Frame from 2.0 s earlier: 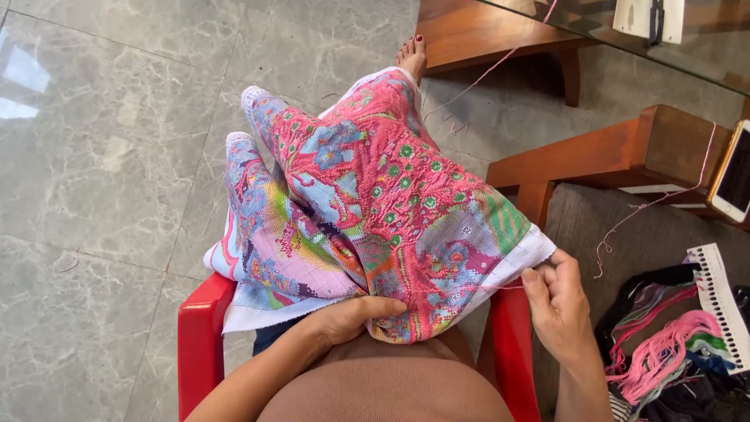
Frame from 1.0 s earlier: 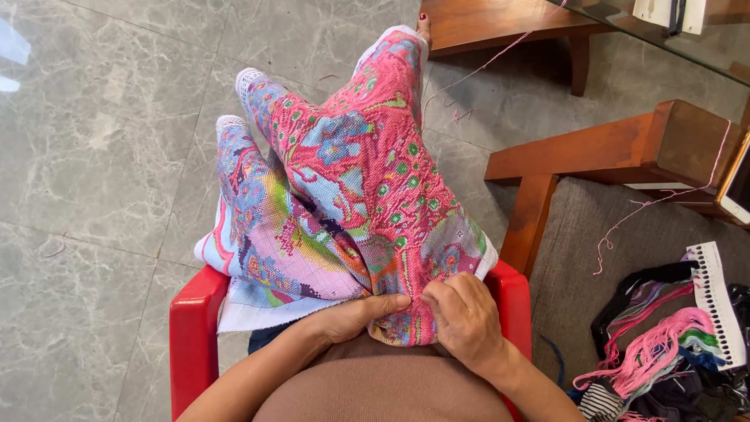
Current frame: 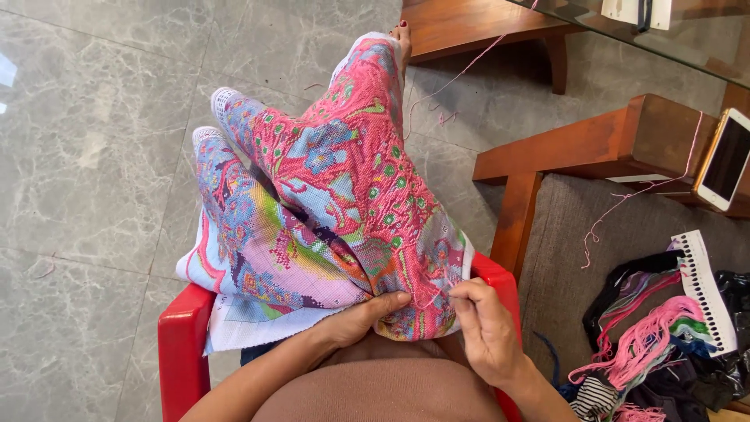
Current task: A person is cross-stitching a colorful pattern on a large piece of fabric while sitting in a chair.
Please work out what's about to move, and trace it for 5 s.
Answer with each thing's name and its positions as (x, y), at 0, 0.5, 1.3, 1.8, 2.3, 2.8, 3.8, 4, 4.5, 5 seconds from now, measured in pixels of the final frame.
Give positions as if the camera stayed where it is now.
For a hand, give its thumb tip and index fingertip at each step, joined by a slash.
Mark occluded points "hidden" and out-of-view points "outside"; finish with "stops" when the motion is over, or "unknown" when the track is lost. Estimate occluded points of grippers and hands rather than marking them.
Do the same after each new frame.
needle with pink thread: (446, 291) (432, 296) (425, 289) (427, 287) (424, 288) (434, 283) (422, 290) (420, 291) (413, 291) (462, 201)
left hand: (407, 293)/(423, 281) (411, 294)/(422, 274) (414, 297)/(419, 292) (416, 284)/(437, 275) (413, 289)/(428, 286) (422, 284)/(438, 285) (413, 288)/(427, 284) (414, 290)/(433, 284) (414, 306)/(426, 303) (407, 308)/(425, 312)
right hand: (459, 304)/(453, 293) (440, 297)/(435, 289) (440, 294)/(429, 285) (432, 294)/(432, 285) (433, 297)/(430, 289) (439, 292)/(439, 285) (429, 297)/(426, 290) (419, 297)/(427, 289) (420, 289)/(417, 287) (514, 155)/(509, 160)

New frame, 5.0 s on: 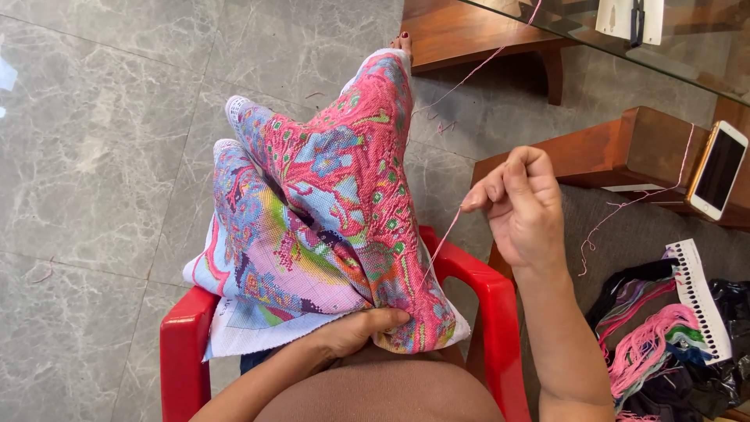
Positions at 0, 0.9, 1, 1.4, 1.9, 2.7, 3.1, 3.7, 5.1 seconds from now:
needle with pink thread: (462, 207) (422, 292) (422, 292) (421, 292) (419, 291) stops
left hand: (407, 313)/(424, 317) (407, 296)/(426, 282) (407, 296)/(425, 286) (408, 297)/(424, 280) (408, 297)/(424, 281) (413, 302)/(426, 290) (409, 302)/(421, 294) (407, 298)/(419, 288) (415, 312)/(425, 297)
right hand: (512, 163)/(507, 168) (434, 299)/(425, 291) (433, 298)/(426, 291) (438, 293)/(423, 292) (433, 291)/(421, 290) (428, 296)/(432, 314) (425, 294)/(430, 296) (420, 288)/(421, 293) (424, 295)/(417, 288)

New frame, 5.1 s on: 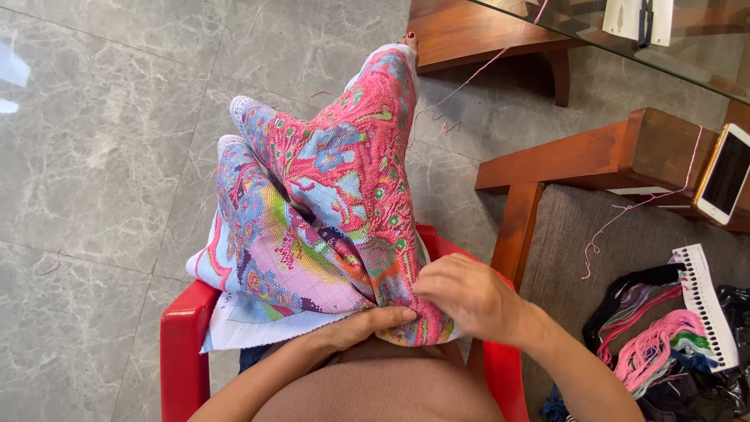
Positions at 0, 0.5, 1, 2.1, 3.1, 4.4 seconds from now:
needle with pink thread: (414, 291) (410, 375) (438, 370) (447, 281) (438, 283) (428, 299)
left hand: (414, 312)/(424, 297) (409, 313)/(425, 316) (413, 300)/(433, 296) (432, 284)/(441, 269) (425, 277)/(438, 268) (425, 300)/(438, 287)
right hand: (423, 294)/(416, 287) (405, 414)/(409, 409) (456, 395)/(447, 396) (458, 287)/(451, 280) (445, 289)/(442, 281) (431, 302)/(438, 287)

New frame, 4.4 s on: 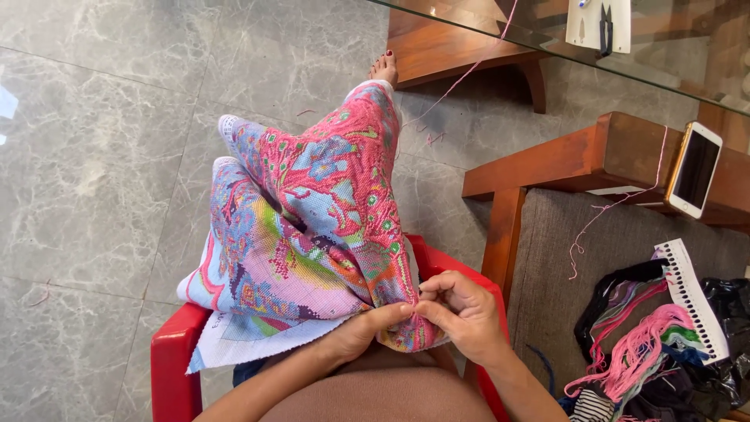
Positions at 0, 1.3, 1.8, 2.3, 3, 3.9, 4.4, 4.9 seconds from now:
needle with pink thread: (416, 304) (432, 223) (410, 289) (405, 291) stops
left hand: (412, 305)/(425, 291) (403, 311)/(419, 305) (396, 300)/(415, 288) (395, 298)/(413, 285) (397, 299)/(405, 292) (396, 300)/(409, 293) (389, 286)/(407, 269) (379, 274)/(405, 274)
right hand: (419, 307)/(425, 291) (455, 173)/(461, 173) (426, 294)/(413, 289) (416, 292)/(408, 291) (419, 286)/(421, 304) (405, 290)/(405, 298) (405, 286)/(406, 299) (408, 285)/(405, 291)

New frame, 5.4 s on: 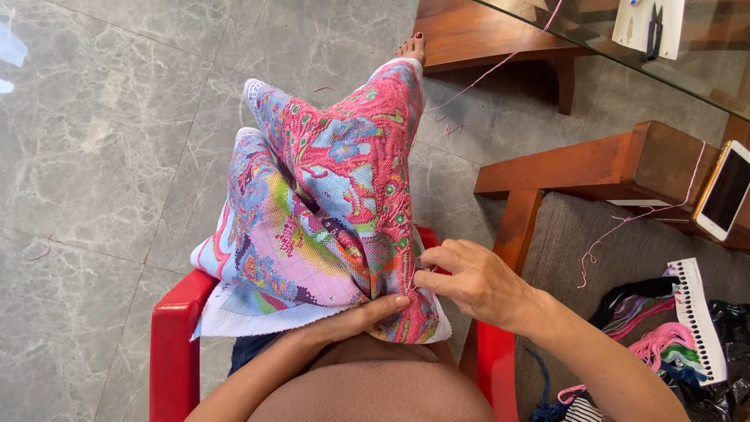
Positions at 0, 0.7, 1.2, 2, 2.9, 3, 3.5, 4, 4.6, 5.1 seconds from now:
left hand: (366, 262)/(406, 276) (374, 260)/(409, 275) (383, 262)/(413, 278) (397, 270)/(414, 274) (379, 285)/(405, 287) (378, 283)/(404, 285) (393, 295)/(409, 281) (385, 287)/(411, 279) (402, 266)/(420, 263) (401, 270)/(422, 268)
right hand: (426, 279)/(411, 278) (426, 283)/(425, 293) (426, 281)/(428, 291) (421, 286)/(425, 296) (413, 280)/(417, 290) (411, 282)/(414, 293) (411, 286)/(417, 295) (414, 289)/(411, 299) (414, 285)/(409, 292) (419, 280)/(412, 287)

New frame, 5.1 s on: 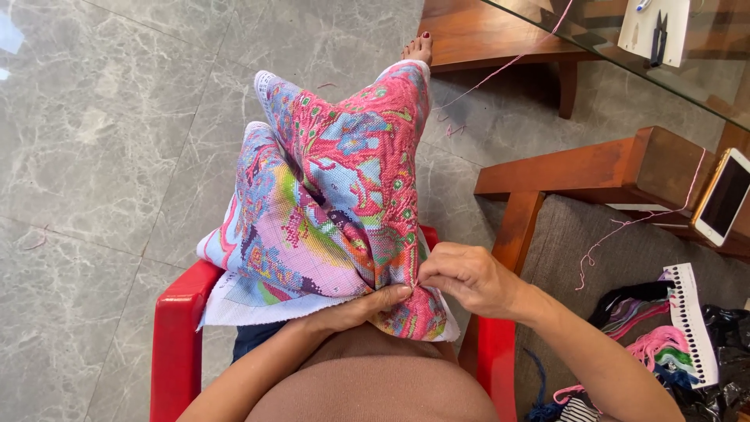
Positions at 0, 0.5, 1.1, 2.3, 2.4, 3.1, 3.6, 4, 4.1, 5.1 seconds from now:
needle with pink thread: (417, 282) (416, 299) (403, 385) (567, 401) (520, 359) (441, 282) stops
left hand: (406, 265)/(425, 265) (414, 309)/(431, 292) (406, 308)/(422, 294) (432, 271)/(431, 251) (428, 279)/(428, 257) (433, 285)/(445, 273) (432, 286)/(440, 274) (429, 288)/(437, 282) (430, 297)/(438, 292) (427, 275)/(439, 277)
right hand: (423, 276)/(415, 283) (421, 307)/(417, 292) outside (604, 421)/outside (547, 358)/(543, 355) (450, 294)/(446, 280) stops

